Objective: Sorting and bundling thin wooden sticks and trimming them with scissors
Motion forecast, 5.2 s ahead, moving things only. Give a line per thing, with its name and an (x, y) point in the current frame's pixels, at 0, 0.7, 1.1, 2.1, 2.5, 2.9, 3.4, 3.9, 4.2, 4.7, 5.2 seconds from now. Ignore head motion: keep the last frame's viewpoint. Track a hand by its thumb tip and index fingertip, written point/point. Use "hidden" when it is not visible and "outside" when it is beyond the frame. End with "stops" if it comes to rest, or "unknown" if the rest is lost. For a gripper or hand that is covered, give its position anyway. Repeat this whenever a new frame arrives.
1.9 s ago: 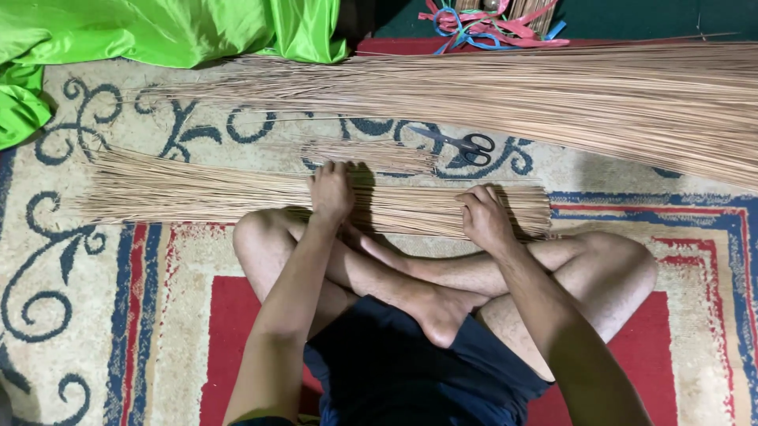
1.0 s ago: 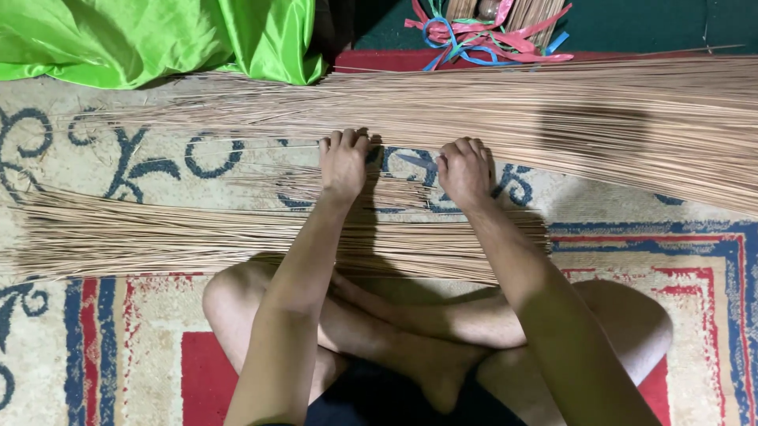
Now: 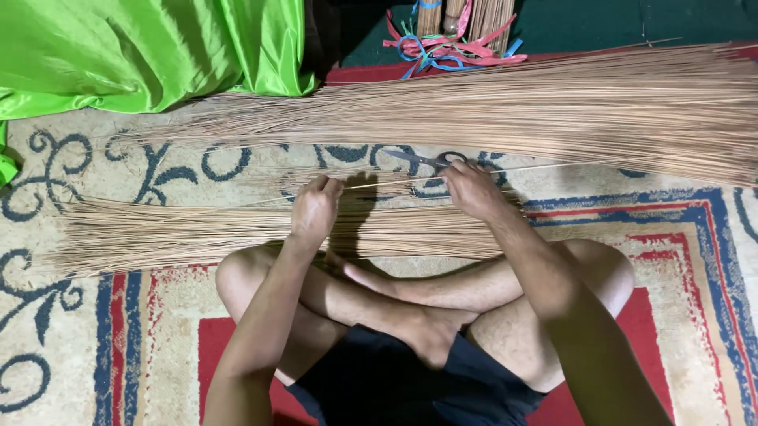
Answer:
long thin wooden stick: (415, 180) (420, 195) (409, 194) (283, 206) (283, 216) (283, 214) (295, 204) (301, 210) stops
left hand: (341, 190)/(339, 191) (391, 201)/(391, 200) (334, 199)/(333, 198) (359, 205)/(358, 204) (359, 216)/(359, 215) (360, 215)/(359, 215) (357, 198)/(360, 196) (352, 203)/(353, 201) (351, 207)/(355, 204) stops
right hand: (444, 180)/(443, 175) (434, 202)/(433, 198) (470, 201)/(470, 197) (522, 208)/(518, 206) (515, 216)/(509, 212) (516, 216)/(514, 210) (557, 194)/(557, 182) (542, 170)/(560, 165) (545, 174)/(576, 165) (555, 174)/(568, 169) (556, 174)/(568, 169)

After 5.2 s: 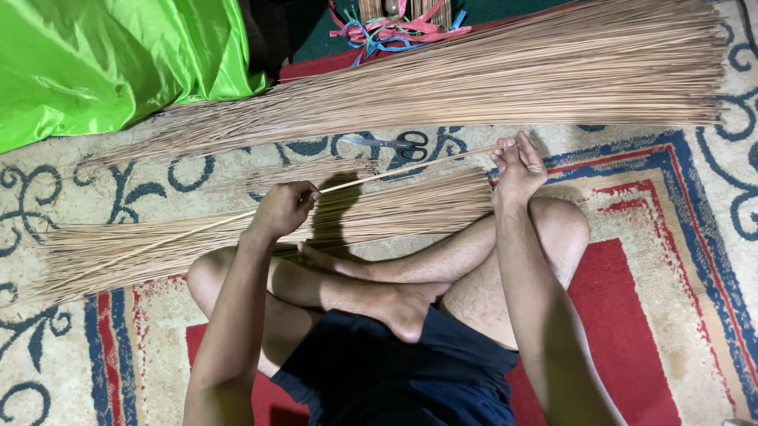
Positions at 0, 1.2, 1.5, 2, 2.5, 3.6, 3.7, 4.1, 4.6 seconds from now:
long thin wooden stick: (263, 209) (324, 196) (370, 192) (394, 186) (422, 195) (455, 190) (455, 192) (442, 200) (430, 190)
thin wooden stick: (314, 194) (378, 189) (413, 189) (442, 181) (452, 191) (460, 189) (461, 191) hidden hidden
left hand: (313, 198)/(314, 198) (340, 205)/(344, 203) (343, 207)/(353, 206) (326, 206)/(331, 205) (361, 215)/(366, 209) (312, 211)/(317, 216) (312, 212)/(317, 218) (316, 208)/(322, 207) (335, 191)/(333, 175)
right hand: (509, 139)/(521, 132) (431, 195)/(426, 193) (412, 196)/(408, 195) (436, 187)/(434, 187) (392, 208)/(388, 204) (426, 198)/(423, 200) (407, 204)/(403, 205) (353, 208)/(352, 208) (352, 194)/(349, 200)

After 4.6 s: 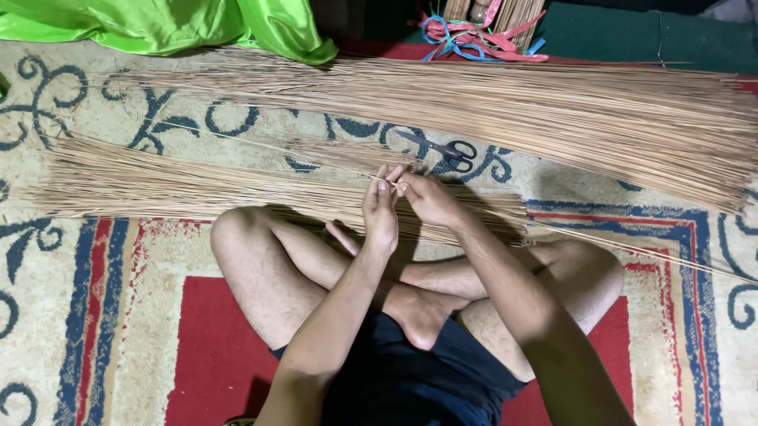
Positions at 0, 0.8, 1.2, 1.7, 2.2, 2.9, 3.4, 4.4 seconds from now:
black-handled scissors: (439, 149) (440, 152) (433, 158) (423, 160) (410, 162) stops
long thin wooden stick: (480, 208) (455, 217) (416, 209) (409, 204) stops
right hand: (402, 191)/(397, 196) (458, 173)/(466, 164) (443, 186)/(457, 162) (432, 169)/(456, 162) (415, 171)/(441, 163) (418, 169)/(439, 162) (416, 169)/(436, 161) (426, 171)/(447, 162)

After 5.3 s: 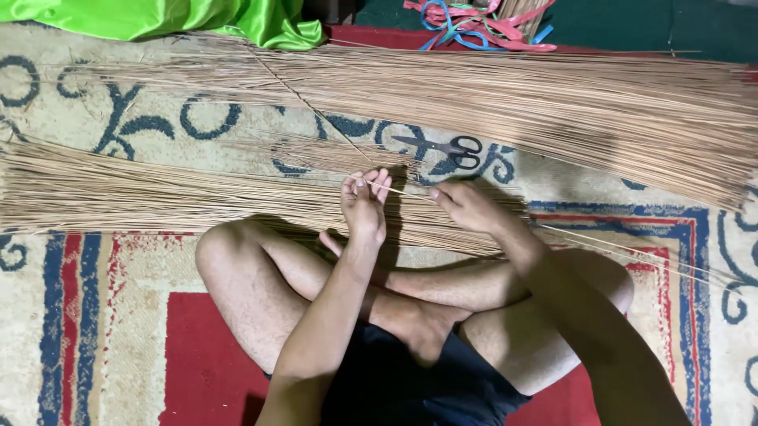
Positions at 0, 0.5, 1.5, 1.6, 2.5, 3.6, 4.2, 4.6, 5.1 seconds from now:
long thin wooden stick: (539, 226) (521, 218) (491, 212) (485, 215) (346, 205) hidden hidden hidden hidden
left hand: (358, 182)/(358, 175) (299, 160)/(272, 162) (366, 206)/(362, 196) (396, 215)/(392, 205) (348, 218)/(353, 206) (342, 209)/(347, 203) (349, 207)/(347, 203) (341, 201)/(341, 192) (325, 134)/(329, 132)
right hand: (439, 194)/(436, 198) (453, 205)/(447, 205) (465, 215)/(463, 216) (447, 217)/(444, 217) (455, 222)/(447, 218) (460, 213)/(461, 203) (558, 201)/(536, 202) (474, 188)/(481, 181) (441, 178)/(450, 171)

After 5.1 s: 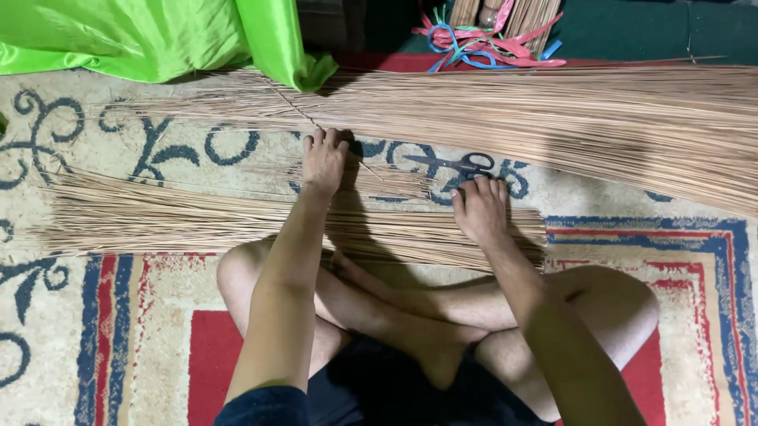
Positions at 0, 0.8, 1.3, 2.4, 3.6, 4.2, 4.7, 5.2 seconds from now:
long thin wooden stick: hidden hidden hidden (413, 178) (424, 206) (328, 211) (284, 205) (286, 195)
left hand: (339, 155)/(342, 153) (383, 152)/(381, 146) (373, 134)/(375, 135) (383, 183)/(382, 185) (356, 210)/(353, 207) (379, 219)/(381, 218) (411, 212)/(415, 210) (398, 206)/(407, 203)
right hand: (454, 194)/(463, 187) (440, 156)/(445, 146) (428, 150)/(432, 141) (432, 188)/(432, 184) (490, 214)/(491, 209) (501, 221)/(497, 211) (504, 217)/(498, 208) (502, 209)/(499, 205)

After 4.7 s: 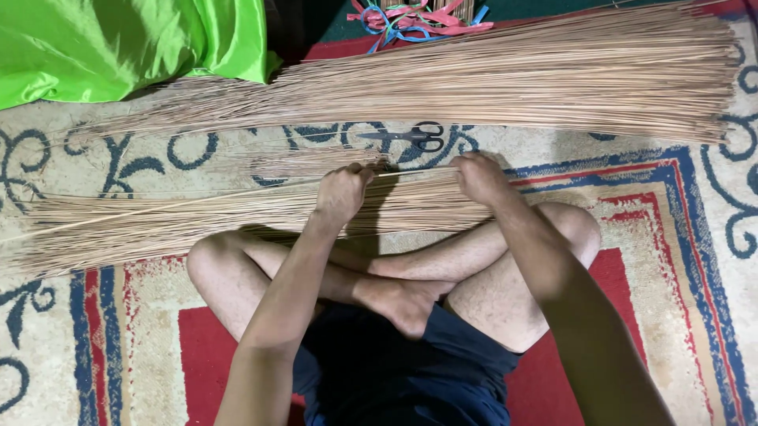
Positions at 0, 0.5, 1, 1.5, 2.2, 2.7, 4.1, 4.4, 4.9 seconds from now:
long thin wooden stick: (243, 194) (248, 188) (248, 186) (244, 183) (256, 189) (261, 195) (344, 183) (388, 184) (415, 180)
thin wooden stick: hidden hidden hidden (303, 181) (315, 177) (318, 183) (400, 181) (438, 181) (478, 178)
left hand: (365, 183)/(370, 181) (357, 183)/(366, 179) (358, 178)/(366, 177) (365, 177)/(367, 173) (357, 174)/(357, 177) (363, 180)/(364, 184) (357, 197)/(365, 194) (362, 198)/(370, 197) (346, 197)/(349, 197)
right hand: (455, 176)/(449, 168) (458, 172)/(455, 169) (462, 169)/(460, 161) (481, 163)/(473, 158) (512, 129)/(516, 122) (508, 138)/(531, 124) (456, 185)/(454, 184) (442, 189)/(439, 188) (458, 189)/(458, 186)

